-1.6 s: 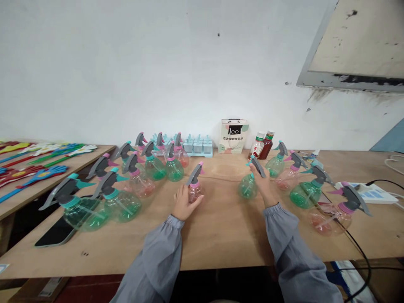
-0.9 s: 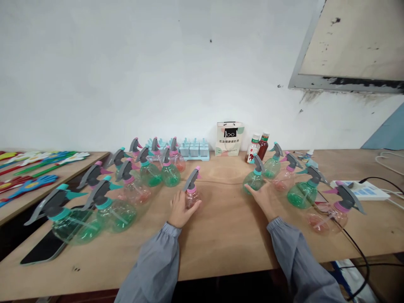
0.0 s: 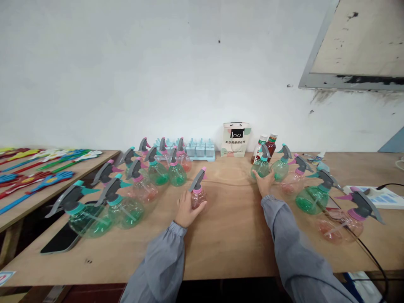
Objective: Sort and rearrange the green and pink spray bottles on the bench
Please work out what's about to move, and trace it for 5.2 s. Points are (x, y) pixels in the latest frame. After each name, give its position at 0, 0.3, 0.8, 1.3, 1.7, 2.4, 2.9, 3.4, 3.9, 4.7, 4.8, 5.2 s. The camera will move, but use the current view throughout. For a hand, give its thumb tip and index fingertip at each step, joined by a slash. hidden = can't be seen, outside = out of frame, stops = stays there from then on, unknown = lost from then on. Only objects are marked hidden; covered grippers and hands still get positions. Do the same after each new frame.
pink spray bottle: (198, 194) (203, 196) (216, 202) (226, 204) (227, 196) (223, 198) (226, 198) (227, 195) (263, 188) (273, 181) stops
green spray bottle with pink trigger: (176, 171) (176, 171) (176, 171) (178, 171) (186, 184) stops
left hand: (203, 201)/(195, 192) (204, 203)/(198, 190) (204, 198)/(195, 183) (186, 173)/(173, 164) (193, 190)/(182, 179) stops
right hand: (254, 168)/(271, 168) (237, 185)/(242, 177) (210, 185)/(210, 174) (223, 181)/(214, 175) (226, 173)/(223, 174) (226, 175)/(223, 173) (230, 172)/(225, 167) (226, 173)/(221, 170) (262, 165)/(263, 164) (273, 162)/(277, 162) (273, 162)/(277, 162) (270, 162)/(278, 160)

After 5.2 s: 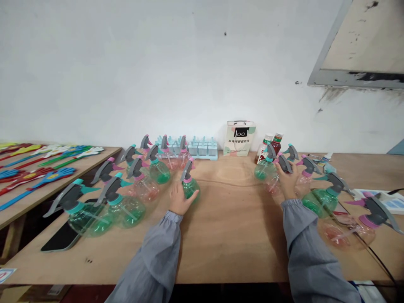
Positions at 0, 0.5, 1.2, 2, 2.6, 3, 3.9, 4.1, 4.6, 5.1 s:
green spray bottle with pink trigger: (189, 184) (209, 192) (230, 207) (233, 194) (233, 199) (232, 200) (248, 208) (251, 209) (298, 202) (294, 198)
pink spray bottle: (184, 154) (184, 154) (184, 157) (205, 189) stops
left hand: (195, 190)/(184, 177) (212, 201)/(203, 183) (192, 155)/(184, 148) (211, 196)/(203, 185) (209, 196)/(201, 184) stops
right hand: (275, 163)/(284, 161) (226, 189)/(232, 174) (229, 186)/(222, 179) (233, 173)/(228, 165) (234, 176)/(228, 169) (233, 176)/(230, 173) unknown

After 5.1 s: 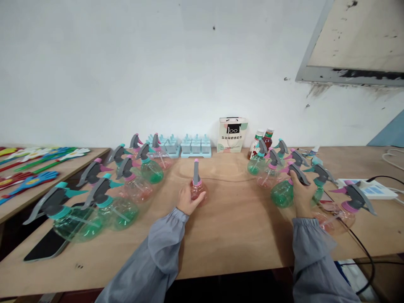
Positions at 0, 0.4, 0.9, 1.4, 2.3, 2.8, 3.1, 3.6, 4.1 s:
pink spray bottle: (197, 186) (198, 188) (216, 196) (218, 201) (216, 195) (217, 200) (216, 200) (215, 196) (219, 193)
green spray bottle with teal trigger: (116, 209) (116, 209) (116, 209) (116, 209) (193, 180) (190, 182) stops
left hand: (203, 192)/(195, 180) (204, 192)/(196, 181) (219, 210)/(215, 187) unknown
right hand: (291, 171)/(293, 172) (300, 180)/(321, 177) (204, 188)/(215, 165) (211, 186)/(210, 173) (218, 172)/(213, 170) (217, 176)/(212, 175) (216, 176)/(212, 175) (218, 173)/(214, 171) (223, 173)/(223, 171)

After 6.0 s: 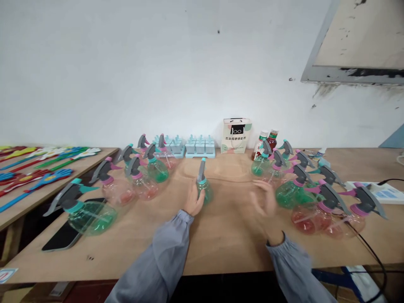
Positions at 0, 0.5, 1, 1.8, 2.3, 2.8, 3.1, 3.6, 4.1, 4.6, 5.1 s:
green spray bottle with teal trigger: (203, 188) (214, 197) (215, 190) (212, 185) (212, 186) (212, 185) (213, 184) (227, 178) (238, 167) (241, 160) (239, 160)
pink spray bottle: (143, 183) (143, 183) (143, 183) (182, 179) (181, 179) (182, 180) (182, 179) (181, 180) (180, 180) (181, 179) (186, 179)
right hand: (254, 194)/(257, 185) (208, 182)/(208, 174) (214, 171)/(210, 167) (219, 167)/(216, 164) (219, 168)/(217, 164) (221, 167)/(219, 163) (220, 165)/(218, 165) (227, 163)/(228, 163) (230, 172)/(246, 165) (234, 165)/(249, 162) (228, 171)/(242, 165)

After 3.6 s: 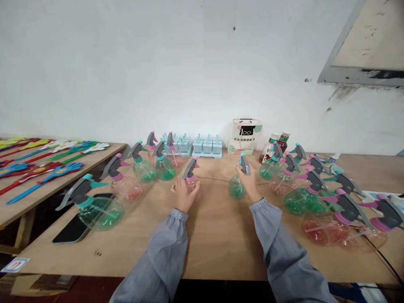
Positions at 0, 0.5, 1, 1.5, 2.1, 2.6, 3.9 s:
green spray bottle with teal trigger: (239, 182) (248, 170) (251, 163) stops
pink spray bottle: (191, 181) (190, 181) (191, 181) (196, 181) (225, 192) (227, 190) (229, 193)
green spray bottle with teal trigger: (164, 165) (164, 165) (164, 165) (164, 165) (164, 165) hidden (194, 185)
left hand: (197, 183)/(189, 180) (197, 183)/(189, 179) (197, 183)/(189, 179) (200, 186)/(194, 176) (214, 193)/(200, 177) unknown
right hand: (237, 165)/(237, 165) (238, 174)/(254, 168) (242, 167)/(257, 164) (237, 173)/(250, 168) (218, 177)/(218, 166) (222, 175)/(220, 168) (232, 172)/(229, 169)

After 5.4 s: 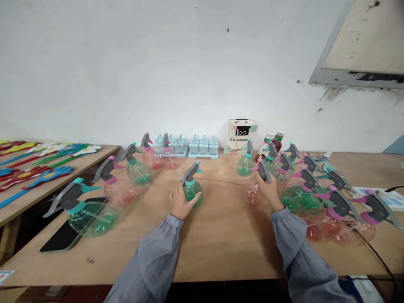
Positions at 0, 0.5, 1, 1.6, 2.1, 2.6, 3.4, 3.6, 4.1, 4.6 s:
green spray bottle with teal trigger: (192, 187) (192, 187) (193, 188) (210, 193) (220, 198) (220, 199) (219, 198) (218, 197) (219, 199) (221, 203)
pink spray bottle: (169, 157) (169, 157) (169, 157) (169, 157) (169, 157) (173, 166) (180, 182) (185, 183) stops
left hand: (198, 192)/(186, 182) (198, 192)/(186, 182) (199, 192)/(187, 180) (216, 203)/(204, 187) (180, 169)/(168, 160) unknown
right hand: (256, 172)/(259, 177) (253, 166)/(256, 169) (249, 186)/(270, 176) (204, 181)/(210, 165) (220, 177)/(211, 168) (223, 177)/(218, 173) (223, 177)/(214, 171) (224, 176)/(216, 170) (222, 177)/(213, 170) (220, 180)/(213, 177)

